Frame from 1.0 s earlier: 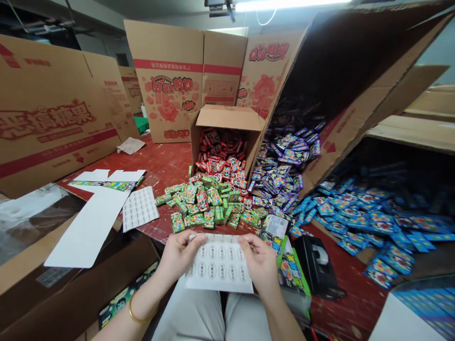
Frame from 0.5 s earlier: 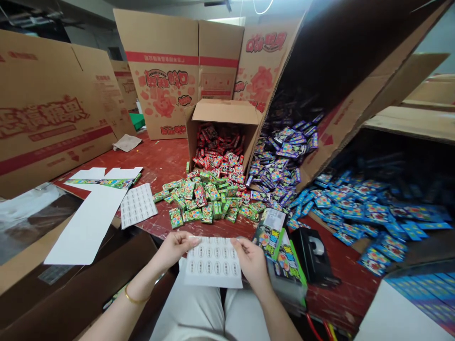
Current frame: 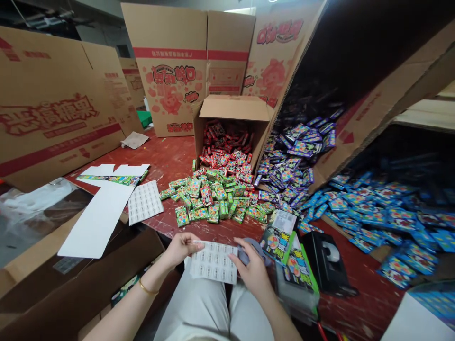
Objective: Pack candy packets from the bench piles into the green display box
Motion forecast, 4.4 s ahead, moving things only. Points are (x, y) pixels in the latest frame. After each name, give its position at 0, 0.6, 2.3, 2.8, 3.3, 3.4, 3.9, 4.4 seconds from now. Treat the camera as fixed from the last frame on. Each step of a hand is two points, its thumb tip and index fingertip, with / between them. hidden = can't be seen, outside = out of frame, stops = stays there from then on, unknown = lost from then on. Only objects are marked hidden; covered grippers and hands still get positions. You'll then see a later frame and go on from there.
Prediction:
white sticker sheet: (215, 262) (218, 267) (221, 258) stops
grey plastic disc: (249, 251) (248, 248) (248, 248) (226, 266) (222, 261) stops
green display box: (279, 235) (279, 235) (279, 235) (288, 242) (299, 250) (307, 278) outside outside
left hand: (206, 245)/(200, 247) (205, 240)/(195, 251) (212, 236)/(209, 244) (226, 239)/(223, 225) (280, 249)/(270, 247) (272, 280)/(263, 272) (243, 276)/(244, 272) (244, 282)/(241, 282)
right hand: (233, 253)/(233, 244) (238, 247)/(242, 257) (242, 242)/(235, 228) unknown

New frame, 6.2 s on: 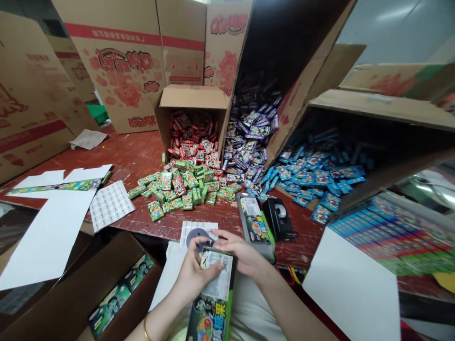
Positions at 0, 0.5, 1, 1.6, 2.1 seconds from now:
green display box: (212, 297) (219, 230) (215, 288) (210, 298) (211, 298)
left hand: (221, 262)/(206, 240) (194, 239)/(196, 226) (222, 271)/(199, 236) (208, 252)/(207, 253) (212, 247)/(211, 243)
right hand: (215, 245)/(210, 232) (248, 240)/(250, 219) (226, 231)/(230, 220) (225, 250)/(238, 235) (223, 248)/(231, 229)

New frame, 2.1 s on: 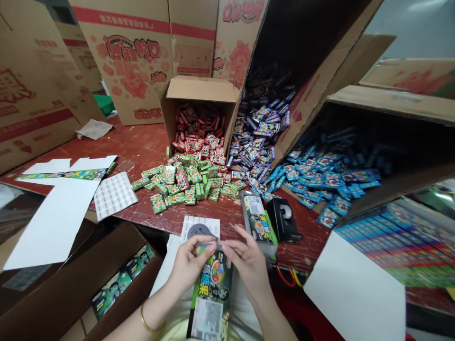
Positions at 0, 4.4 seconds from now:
right hand: (225, 245)/(234, 226) (376, 231)/(368, 233)

